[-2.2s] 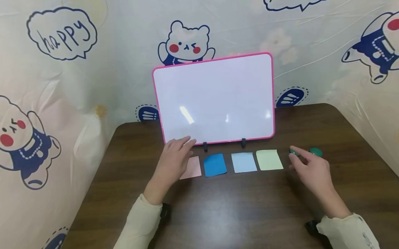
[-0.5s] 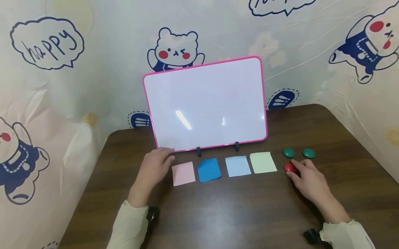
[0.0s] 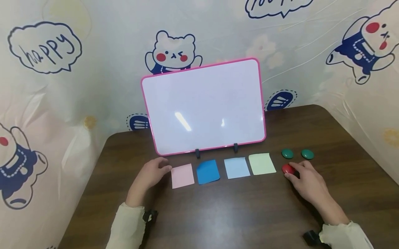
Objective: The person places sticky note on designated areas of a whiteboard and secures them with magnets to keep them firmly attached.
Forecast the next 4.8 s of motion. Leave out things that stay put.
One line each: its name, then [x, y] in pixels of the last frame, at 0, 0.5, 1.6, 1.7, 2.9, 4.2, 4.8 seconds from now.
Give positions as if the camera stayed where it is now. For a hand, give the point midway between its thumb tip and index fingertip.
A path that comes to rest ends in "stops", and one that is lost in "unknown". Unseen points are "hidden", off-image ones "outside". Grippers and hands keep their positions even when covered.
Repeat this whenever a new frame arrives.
pink sticky note: [182, 176] [182, 176] [181, 167] [181, 167] [181, 161] [174, 145] [163, 135]
left hand: [163, 165] [166, 173] [164, 162] [165, 162] [165, 154] [156, 138] [144, 129]

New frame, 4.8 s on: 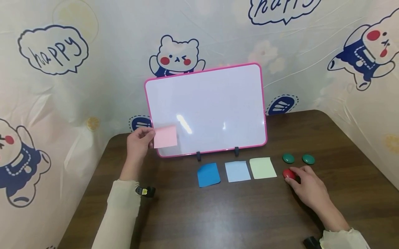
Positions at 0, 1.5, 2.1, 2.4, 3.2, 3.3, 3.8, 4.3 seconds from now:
pink sticky note: [166, 137] [163, 124] [163, 113] [163, 108] [162, 100] stops
left hand: [147, 130] [145, 118] [145, 109] [145, 101] [143, 93] stops

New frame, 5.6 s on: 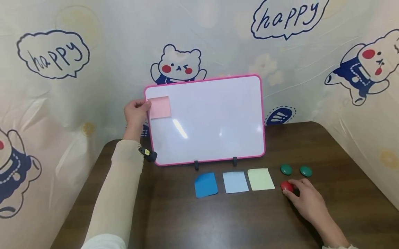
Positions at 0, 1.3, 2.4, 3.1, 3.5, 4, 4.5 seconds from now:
red round magnet: [287, 187] [286, 189] [275, 176] [268, 171] [266, 170] [255, 164] [249, 144]
right hand: [281, 188] [279, 189] [267, 177] [261, 173] [258, 173] [249, 166] [242, 148]

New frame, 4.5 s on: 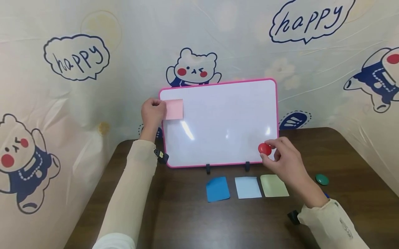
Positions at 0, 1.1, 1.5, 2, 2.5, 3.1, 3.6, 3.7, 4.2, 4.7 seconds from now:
pink sticky note: [174, 109] [174, 109] [174, 108] [174, 109] [173, 109] [170, 111] [168, 114] stops
red round magnet: [265, 149] [223, 127] [214, 121] [206, 116] [192, 109] [177, 103] [170, 103] stops
right hand: [258, 153] [214, 131] [206, 124] [197, 118] [185, 110] [169, 105] [162, 103] stops

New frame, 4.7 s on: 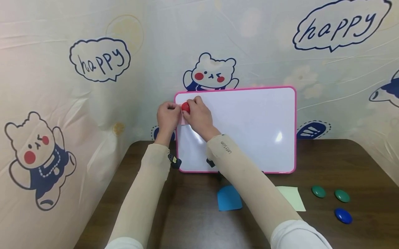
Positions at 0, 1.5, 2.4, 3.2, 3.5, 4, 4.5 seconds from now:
left hand: [172, 106] [171, 106] [178, 126] [200, 171] [210, 186] [215, 196] [216, 197]
right hand: [178, 107] [181, 108] [206, 128] [262, 166] [286, 179] [320, 200] unknown

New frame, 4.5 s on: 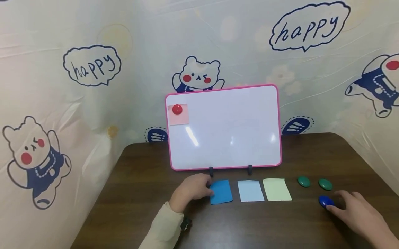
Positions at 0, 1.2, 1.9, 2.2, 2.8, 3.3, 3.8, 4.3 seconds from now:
dark blue sticky note: [221, 192] [221, 192] [222, 192] [219, 193] [218, 193] [216, 191] [216, 186] [215, 181]
left hand: [206, 191] [207, 190] [206, 190] [205, 188] [205, 185] [205, 182] [204, 178] [203, 172]

